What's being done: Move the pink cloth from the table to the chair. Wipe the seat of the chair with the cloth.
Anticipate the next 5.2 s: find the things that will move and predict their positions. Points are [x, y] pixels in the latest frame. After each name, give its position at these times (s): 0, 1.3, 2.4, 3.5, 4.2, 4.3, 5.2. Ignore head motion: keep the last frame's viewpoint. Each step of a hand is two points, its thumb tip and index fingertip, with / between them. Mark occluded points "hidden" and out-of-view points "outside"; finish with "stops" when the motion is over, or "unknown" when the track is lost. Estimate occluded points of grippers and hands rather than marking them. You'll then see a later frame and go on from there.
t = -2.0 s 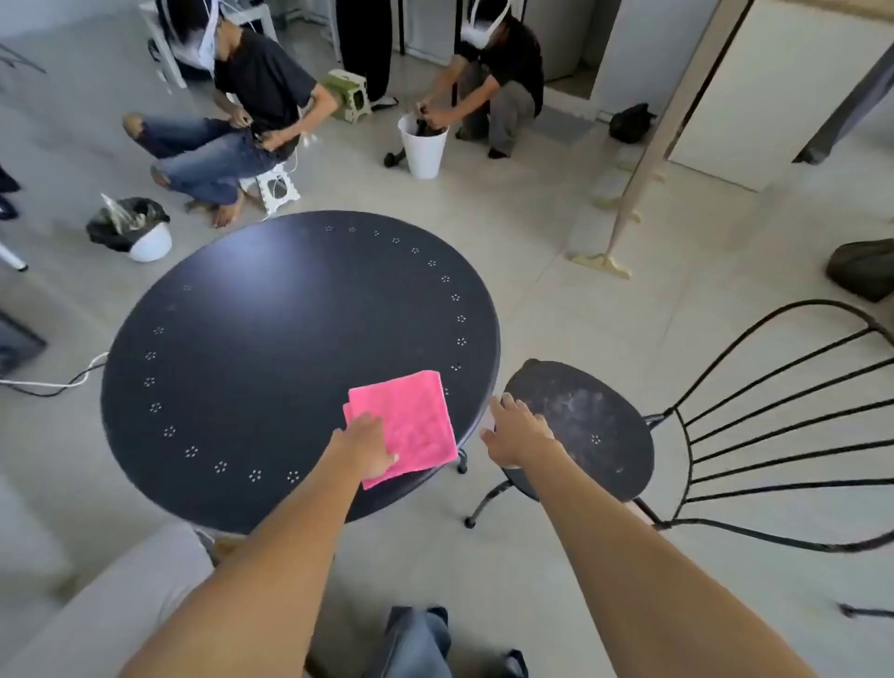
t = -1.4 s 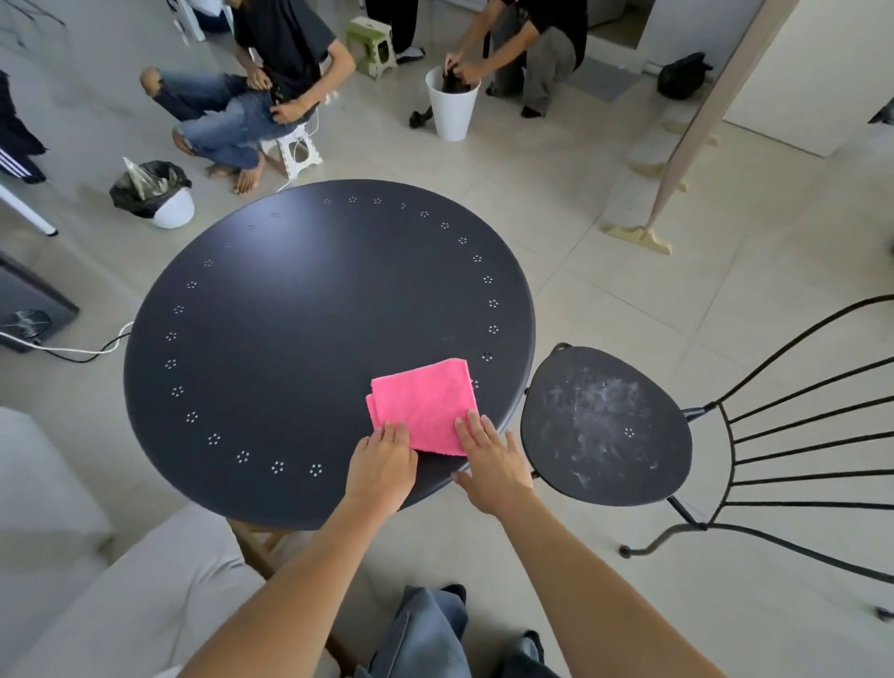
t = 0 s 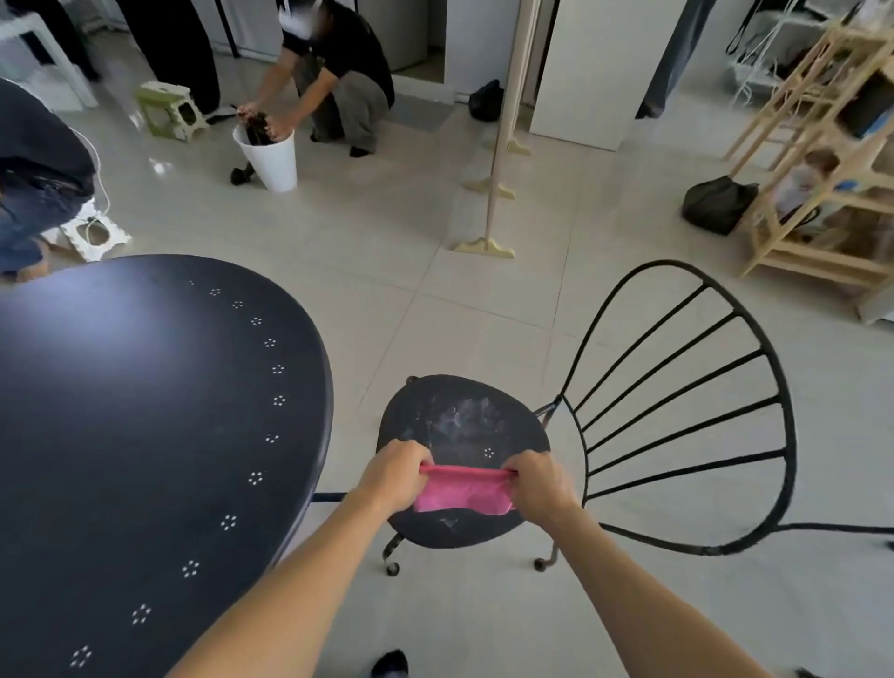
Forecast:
pink cloth: [465, 488] [460, 459] [461, 454] [454, 478] [460, 400] [445, 404] [509, 477]
left hand: [424, 469]/[434, 469] [415, 487]/[438, 466] [377, 443]/[378, 442] [377, 442]/[384, 463] stops
right hand: [526, 487]/[502, 492] [489, 503]/[480, 472] [432, 453]/[447, 419] [425, 484]/[428, 448] [431, 398]/[444, 372] [415, 404]/[426, 377] [482, 475]/[494, 441]

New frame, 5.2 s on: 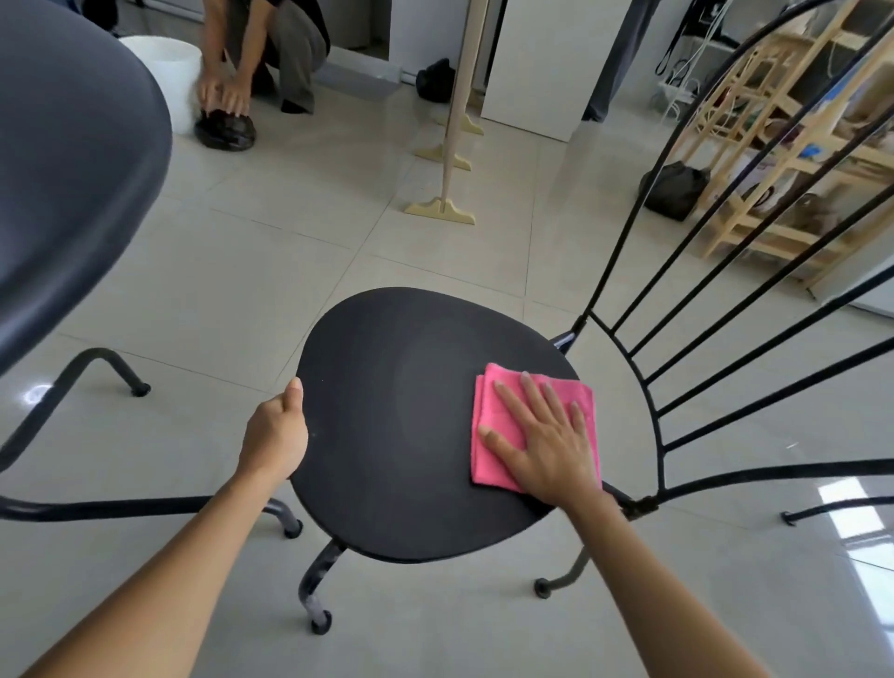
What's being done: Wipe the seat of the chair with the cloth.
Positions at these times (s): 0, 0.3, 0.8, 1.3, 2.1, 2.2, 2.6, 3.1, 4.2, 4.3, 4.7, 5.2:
pink cloth: [534, 429] [528, 373] [525, 400] [499, 337] [367, 333] [358, 346] [358, 395] [376, 466] [538, 352] [507, 347] [438, 410] [441, 460]
left hand: [291, 375]/[302, 420] [289, 375]/[301, 420] [290, 376]/[302, 421] [295, 375]/[313, 403] [289, 377]/[308, 382] [290, 371]/[323, 385] [291, 375]/[326, 391] [291, 379]/[319, 405] [303, 374]/[293, 422] [302, 373]/[292, 421] [297, 372]/[304, 419] [291, 376]/[299, 407]
right hand: [488, 427]/[501, 376] [486, 364]/[503, 330] [482, 396]/[494, 352] [460, 318]/[482, 298] [314, 333]/[322, 301] [305, 349]/[312, 313] [301, 404]/[309, 351] [307, 486]/[321, 411] [498, 338]/[519, 311] [468, 335]/[489, 305] [364, 437]/[401, 361] [391, 455]/[392, 405]

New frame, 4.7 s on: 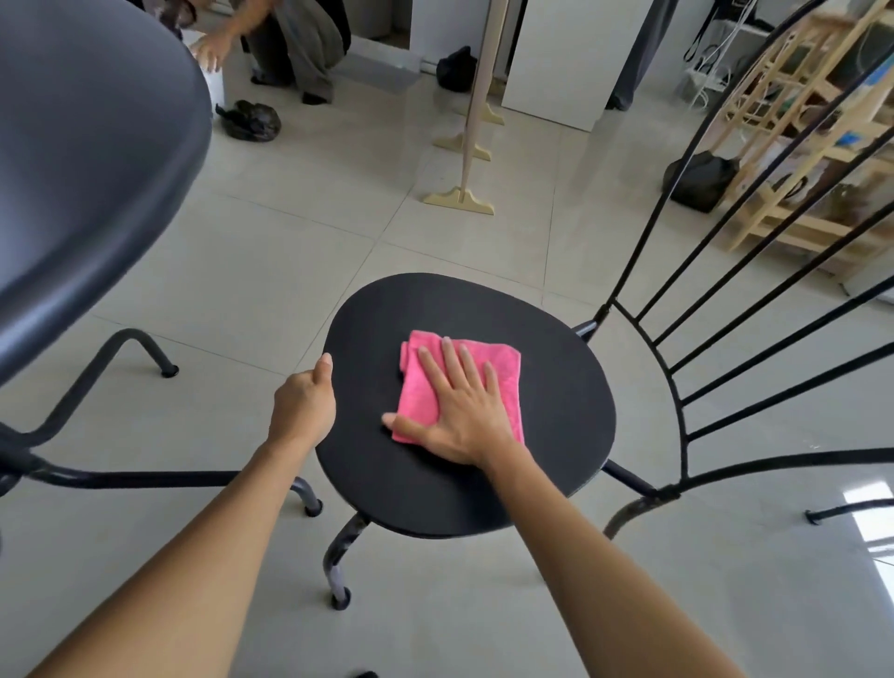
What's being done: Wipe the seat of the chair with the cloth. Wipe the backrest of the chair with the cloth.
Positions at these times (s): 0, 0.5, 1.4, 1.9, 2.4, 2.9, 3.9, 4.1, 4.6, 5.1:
pink cloth: [460, 391] [463, 440] [587, 508] [747, 600] [713, 461] [775, 454] outside outside outside [688, 468]
left hand: [323, 352]/[328, 398] [317, 355]/[324, 386] [429, 384]/[411, 346] [620, 428]/[621, 394] [620, 422]/[618, 388] [608, 427]/[609, 389] stops
right hand: [387, 416]/[423, 344] [414, 434]/[415, 385] [619, 471]/[595, 462] [784, 565]/[771, 541] [683, 451]/[689, 447] [772, 443]/[736, 448] outside outside outside [727, 455]/[686, 446]

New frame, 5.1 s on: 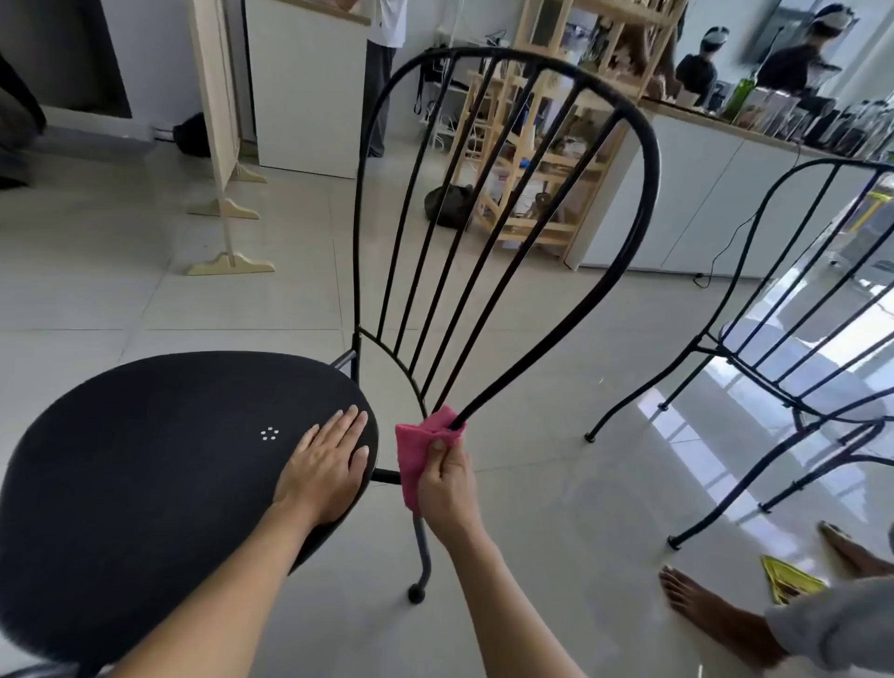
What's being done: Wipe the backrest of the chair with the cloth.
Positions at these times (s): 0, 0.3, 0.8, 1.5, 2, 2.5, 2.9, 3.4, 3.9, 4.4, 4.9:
pink cloth: [425, 450] [423, 456] [444, 466] [376, 334] [426, 353] [421, 356] [419, 374] [431, 333] [493, 166] [447, 299] [421, 373]
left hand: [361, 443]/[358, 405] [361, 447]/[360, 406] [361, 447]/[359, 407] [311, 412]/[307, 378] [312, 413]/[307, 379] [312, 414]/[308, 380] [324, 412]/[308, 379] stops
right hand: [434, 429]/[430, 431] [432, 435]/[425, 443] [453, 446]/[452, 459] [370, 316]/[380, 304] [422, 351]/[394, 318] [420, 384]/[416, 334] [427, 410]/[386, 363] [415, 389]/[397, 338] [468, 217]/[469, 150] [433, 339]/[423, 277] [416, 400]/[391, 356]

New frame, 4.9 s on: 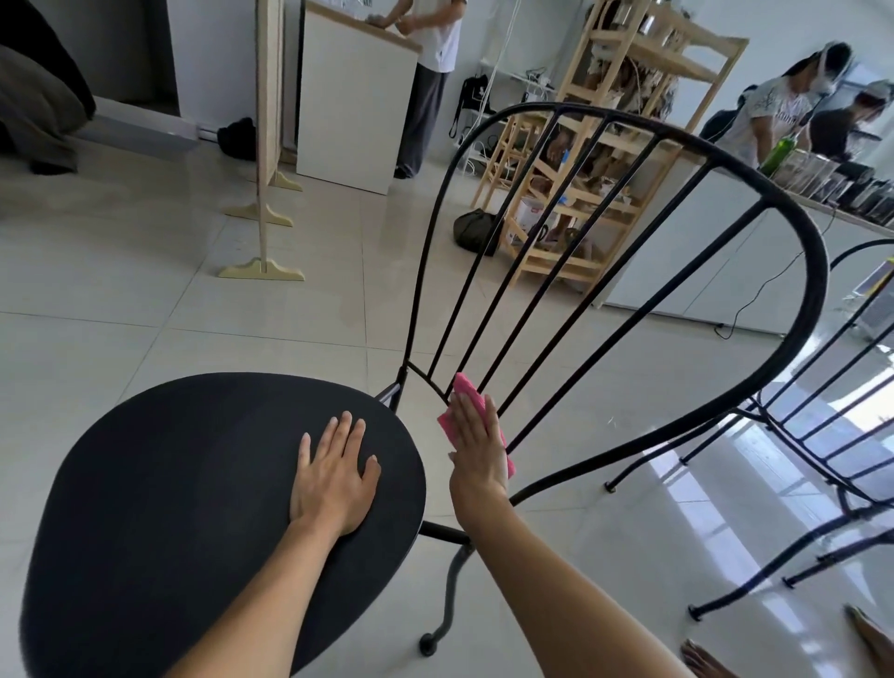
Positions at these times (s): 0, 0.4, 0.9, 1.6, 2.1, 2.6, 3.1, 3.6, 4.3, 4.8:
pink cloth: [472, 418] [580, 252] [601, 222] [534, 174] [510, 230] [445, 372] [493, 263] [555, 168] [454, 351] [451, 356]
right hand: [463, 446]/[444, 398] [542, 306]/[550, 235] [586, 285]/[584, 201] [522, 206]/[501, 153] [461, 272]/[475, 211] [413, 403]/[417, 353] [458, 301]/[467, 244] [507, 211]/[526, 144] [425, 386]/[428, 336] [440, 390]/[425, 344]

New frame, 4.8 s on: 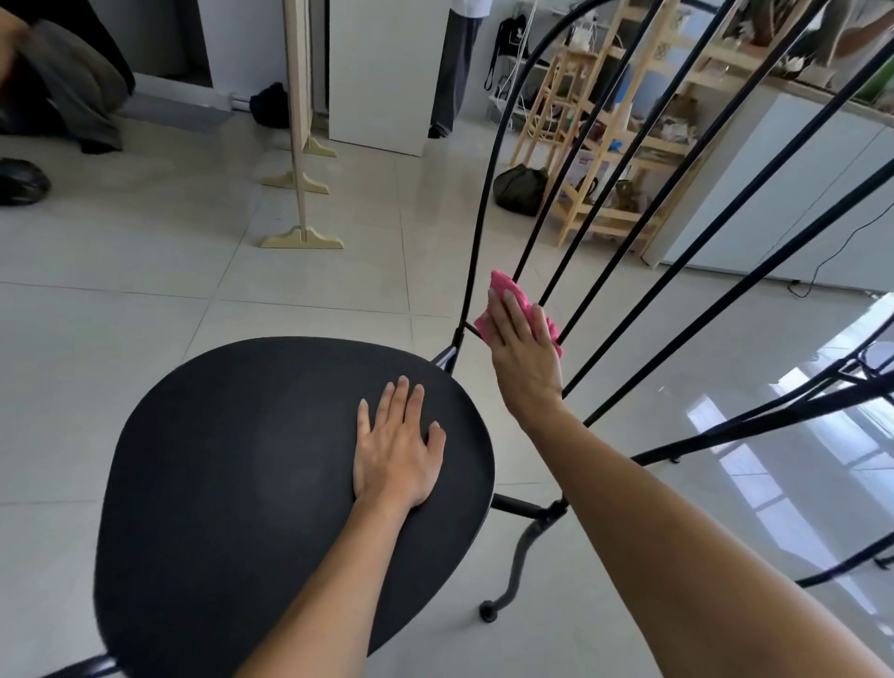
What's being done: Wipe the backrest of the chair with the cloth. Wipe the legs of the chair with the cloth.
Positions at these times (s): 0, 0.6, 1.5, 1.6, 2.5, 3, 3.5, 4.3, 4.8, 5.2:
pink cloth: [515, 315] [501, 311] [573, 573] [564, 544] [524, 513] [504, 549] [495, 587] [500, 562] [535, 516] [533, 518]
left hand: [433, 415]/[415, 376] [435, 418]/[410, 380] [492, 461]/[467, 411] [492, 461]/[466, 411] [491, 463]/[464, 411] [492, 466]/[482, 417] [496, 470]/[490, 421] stops
right hand: [503, 352]/[487, 301] [504, 344]/[498, 320] [581, 568]/[573, 548] [580, 537]/[574, 518] [538, 509]/[537, 505] [515, 550]/[507, 537] [509, 584]/[496, 583] [507, 566]/[504, 551] [538, 502]/[538, 504] [535, 516]/[537, 499]

